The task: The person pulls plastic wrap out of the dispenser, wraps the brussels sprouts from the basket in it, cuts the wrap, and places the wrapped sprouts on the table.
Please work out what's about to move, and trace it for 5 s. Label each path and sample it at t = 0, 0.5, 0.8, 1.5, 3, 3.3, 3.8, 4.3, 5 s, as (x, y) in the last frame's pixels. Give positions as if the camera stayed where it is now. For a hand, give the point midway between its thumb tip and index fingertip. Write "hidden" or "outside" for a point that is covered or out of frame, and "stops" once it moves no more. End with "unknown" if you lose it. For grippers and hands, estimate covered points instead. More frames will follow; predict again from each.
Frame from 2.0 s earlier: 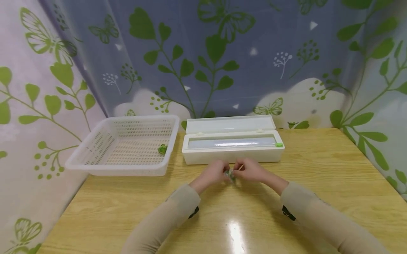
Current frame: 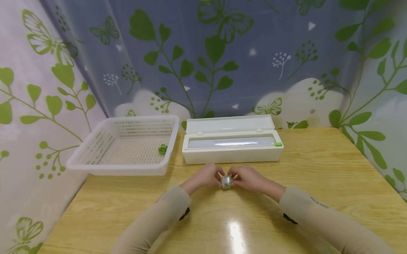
plastic-wrapped brussels sprout: (226, 182) (227, 180) (228, 181) (229, 178) (229, 180) (228, 179) (227, 180) (228, 166) (234, 164)
left hand: (222, 178) (227, 178) (228, 178) (225, 179) (226, 179) (227, 177) (225, 176) (222, 163) (226, 165)
right hand: (228, 178) (228, 178) (229, 177) (230, 179) (231, 176) (232, 176) (231, 173) (228, 164) (229, 161)

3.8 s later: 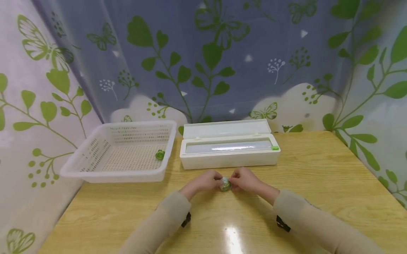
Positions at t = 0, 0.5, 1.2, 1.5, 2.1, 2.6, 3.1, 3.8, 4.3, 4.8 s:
plastic-wrapped brussels sprout: (225, 184) (226, 170) (231, 168) (235, 167) (255, 161) (271, 163) (288, 165) stops
left hand: (223, 180) (220, 167) (224, 169) (228, 169) (212, 166) (201, 167) (195, 170) (197, 172) (198, 172) (200, 166)
right hand: (229, 177) (226, 168) (227, 165) (230, 164) (248, 159) (264, 162) (281, 163) (283, 163) (281, 161) (271, 159)

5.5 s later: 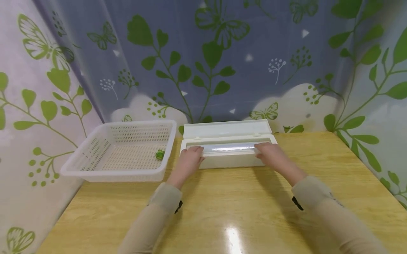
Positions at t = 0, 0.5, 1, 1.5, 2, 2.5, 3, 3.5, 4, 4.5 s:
left hand: (204, 152) (203, 153) (203, 153) (203, 150) (202, 151) (199, 142) (198, 145) stops
right hand: (253, 150) (255, 154) (255, 153) (253, 148) (253, 144) (254, 139) (256, 140) stops

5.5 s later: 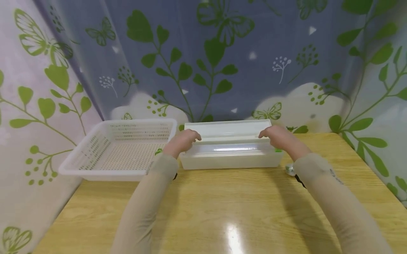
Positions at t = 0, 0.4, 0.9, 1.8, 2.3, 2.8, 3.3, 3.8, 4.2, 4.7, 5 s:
clear plastic wrap sheet: (230, 143) (230, 142) (231, 137) (231, 133) (231, 129) (230, 127) (232, 140) (233, 174) (233, 186) stops
left hand: (195, 140) (192, 135) (188, 127) (187, 121) (184, 110) (178, 108) (177, 143) (180, 195) (185, 212) (192, 213) (192, 214)
right hand: (264, 137) (266, 132) (270, 126) (275, 117) (276, 105) (280, 98) (289, 131) (286, 191) (284, 208) (282, 214) (278, 213)

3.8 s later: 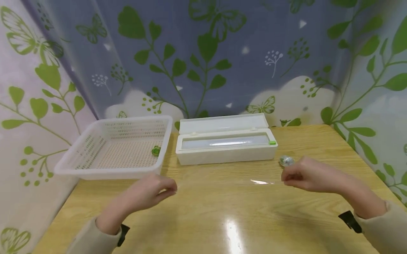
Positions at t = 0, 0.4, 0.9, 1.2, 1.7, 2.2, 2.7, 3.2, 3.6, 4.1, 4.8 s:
clear plastic wrap sheet: (228, 168) (229, 180) (230, 183) (229, 182) (230, 182) (229, 183) (228, 183) (227, 184) (228, 183) (227, 183) hidden
left hand: (178, 189) (183, 207) (190, 207) (190, 208) (189, 213) (188, 211) (187, 207) (183, 164) (168, 143) (160, 139) (162, 150)
right hand: (280, 182) (278, 199) (276, 205) (273, 204) (268, 202) stops

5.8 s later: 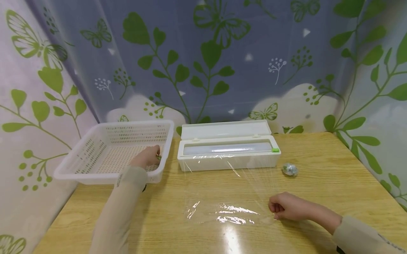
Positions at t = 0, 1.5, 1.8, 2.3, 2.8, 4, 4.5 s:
green brussels sprout: (158, 156) (174, 141) (198, 150) (233, 185) (235, 198) (231, 193) (231, 193)
clear plastic wrap sheet: (229, 190) (229, 190) (229, 190) (229, 192) (231, 187) (232, 184) (232, 181)
left hand: (163, 157) (176, 140) (199, 149) (231, 181) (232, 193) (208, 214) (201, 199)
right hand: (271, 211) (270, 210) (270, 211) (270, 211) (269, 215) (262, 188) (267, 185)

